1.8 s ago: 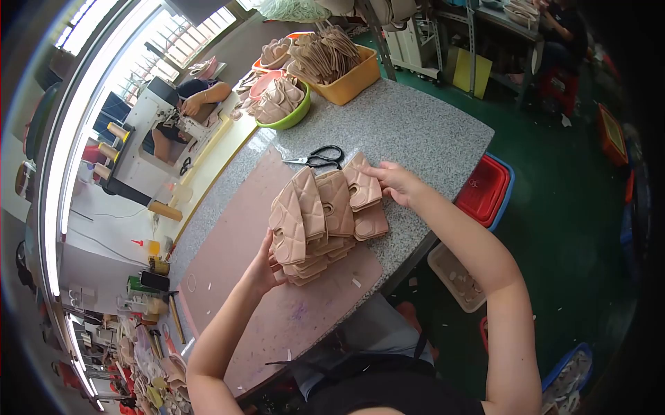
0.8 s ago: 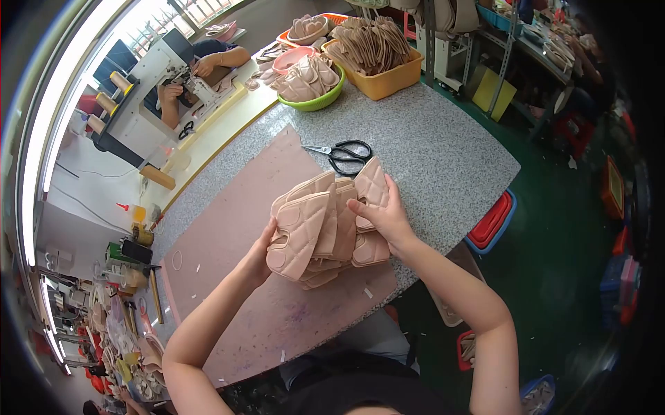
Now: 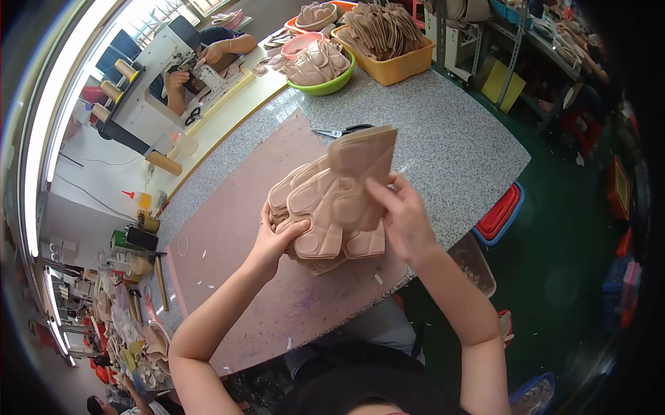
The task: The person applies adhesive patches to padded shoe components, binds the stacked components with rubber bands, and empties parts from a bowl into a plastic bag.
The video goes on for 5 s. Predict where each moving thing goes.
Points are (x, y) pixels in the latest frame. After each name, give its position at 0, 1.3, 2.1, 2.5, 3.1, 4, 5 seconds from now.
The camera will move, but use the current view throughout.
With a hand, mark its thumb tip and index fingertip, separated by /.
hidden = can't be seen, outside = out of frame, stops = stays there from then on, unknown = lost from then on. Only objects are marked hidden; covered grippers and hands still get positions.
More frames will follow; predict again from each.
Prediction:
large stack of beige padded shoe components: (330, 202) (233, 281) (264, 281) (251, 294) (266, 296) (254, 298) (266, 302)
small stack of beige padded shoe components: (320, 264) (320, 264) (320, 264) (320, 264) (320, 264) (320, 264) (274, 233)
white rubber band: (183, 246) (183, 246) (183, 247) (159, 281) (219, 332) (258, 292) (258, 292)
left hand: (306, 223)/(277, 199) (240, 315)/(232, 279) (190, 250)/(183, 247) (147, 286)/(141, 266) (207, 351)/(219, 291) (259, 322)/(235, 274) (269, 240)/(276, 213)
right hand: (374, 177)/(369, 178) (242, 328)/(249, 246) (277, 286)/(261, 285) (254, 297)/(242, 284) (270, 312)/(259, 291) (272, 320)/(279, 296) (350, 216)/(362, 188)

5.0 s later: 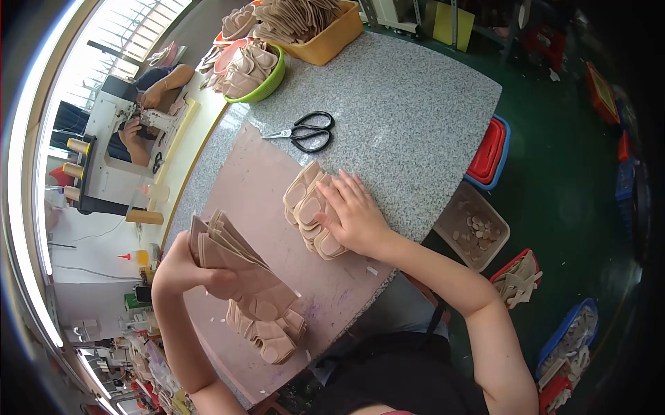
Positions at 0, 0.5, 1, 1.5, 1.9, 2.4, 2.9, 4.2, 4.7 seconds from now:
large stack of beige padded shoe components: (266, 327) (266, 327) (266, 327) (266, 327) (265, 322) (237, 332) (234, 337) (251, 320) (269, 316)
small stack of beige padded shoe components: (237, 265) (320, 215) (314, 224) (294, 256) (284, 295) (256, 337) (250, 340) (254, 313) (272, 298)
small stack of beige padded shoe components: (315, 211) (334, 236) (330, 244) (310, 263) (316, 294) (275, 341) (268, 348) (258, 306) (277, 282)
white rubber band: (260, 320) (260, 320) (260, 320) (260, 320) (266, 308) hidden hidden (266, 305) (270, 292)
left hand: (231, 275)/(235, 243) (317, 220)/(297, 183) (309, 240)/(294, 188) (300, 263)/(261, 197) (254, 327)/(246, 318) (231, 329)/(235, 312) (195, 331)/(184, 301) (264, 353)/(218, 325) (238, 345)/(246, 326)
right hand: (318, 216)/(322, 182) (326, 208)/(340, 177) (318, 257)/(328, 171) (298, 279)/(293, 207) (297, 314)/(270, 268) (266, 356)/(238, 306) (252, 359)/(232, 310) (280, 310)/(275, 293) (263, 275)/(263, 248)

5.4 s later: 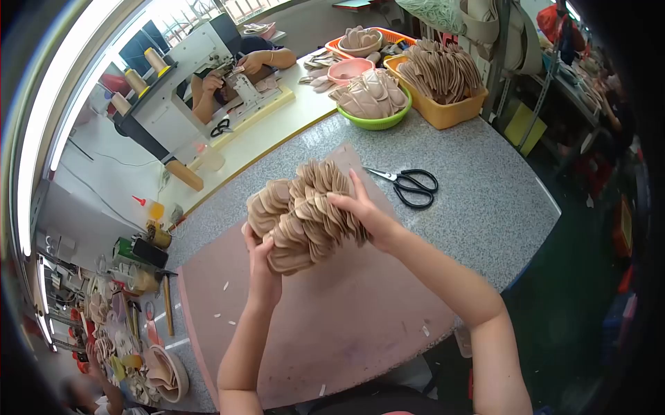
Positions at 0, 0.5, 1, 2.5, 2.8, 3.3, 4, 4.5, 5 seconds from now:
large stack of beige padded shoe components: (289, 226) (293, 139) stops
small stack of beige padded shoe components: (314, 213) (304, 132) (298, 134) stops
small stack of beige padded shoe components: (335, 205) (311, 127) (307, 133) stops
white plastic colander bowl: (165, 373) (165, 373) (165, 373) (173, 376) outside outside outside outside outside
bunch of beige and pink shoe parts: (160, 369) (160, 369) (160, 369) (170, 375) outside outside outside outside (137, 413)
pink plastic bag: hidden hidden hidden outside outside (227, 402) outside outside (168, 407)
left hand: (271, 238)/(258, 213) (278, 138)/(263, 136) (243, 324)/(231, 300) (183, 403)/(182, 396) outside outside outside unknown
right hand: (331, 195)/(352, 177) (312, 113)/(325, 109) (267, 278)/(255, 258) (240, 413)/(242, 408) outside (248, 403)/(248, 400) outside outside/(150, 411) (179, 367)/(167, 335)

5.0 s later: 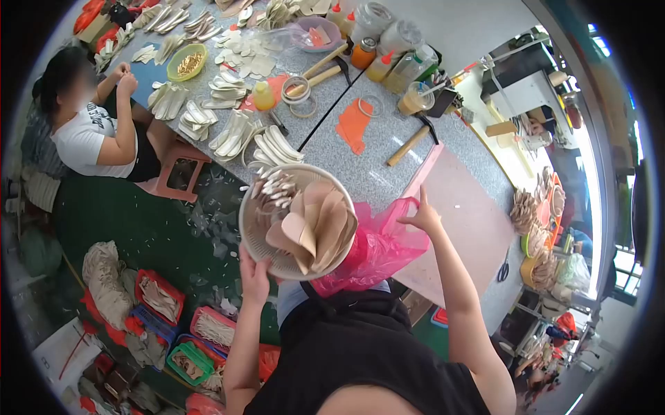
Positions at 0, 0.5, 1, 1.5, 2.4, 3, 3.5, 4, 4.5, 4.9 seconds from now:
white plastic colander bowl: (297, 222) (342, 165) (342, 165) (342, 165) (410, 279) (386, 182) (376, 155) (337, 125) (424, 183) (508, 214)
bunch of beige and pink shoe parts: (306, 220) (349, 160) (349, 160) (349, 160) (399, 280) (411, 253) stops
pink plastic bag: (374, 247) (424, 233) (481, 246) (437, 274) (431, 203) (435, 202) (437, 220) (408, 240) (412, 253) (454, 264)
left hand: (266, 258)/(254, 235) (352, 214)/(329, 192) (410, 276)/(415, 249) (314, 191)/(308, 197) (364, 260)/(367, 262) (371, 203)/(397, 186) (320, 136)/(310, 112) (333, 152)/(328, 149) (389, 176)/(382, 162) (458, 190)/(459, 162)
right hand: (402, 217)/(419, 187) (486, 243)/(481, 210) (504, 293)/(528, 278) (487, 286)/(515, 254) (468, 250)/(463, 213) (499, 239)/(479, 202) (493, 248)/(485, 232) (483, 290)/(478, 291) (508, 259)/(515, 252) (513, 273)/(553, 248)

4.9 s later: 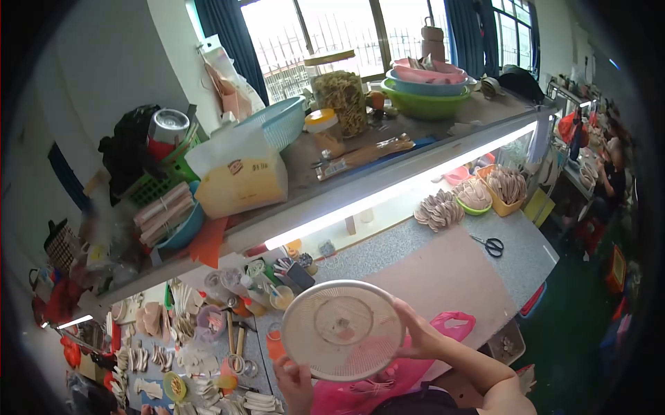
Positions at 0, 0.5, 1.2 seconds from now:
white plastic colander bowl: (343, 330) (234, 62) hidden
left hand: (299, 364)/(282, 353) (190, 99)/(196, 94) outside/(309, 394)
right hand: (385, 357)/(389, 299) (426, 359)/(445, 298) (472, 365)/(489, 331)

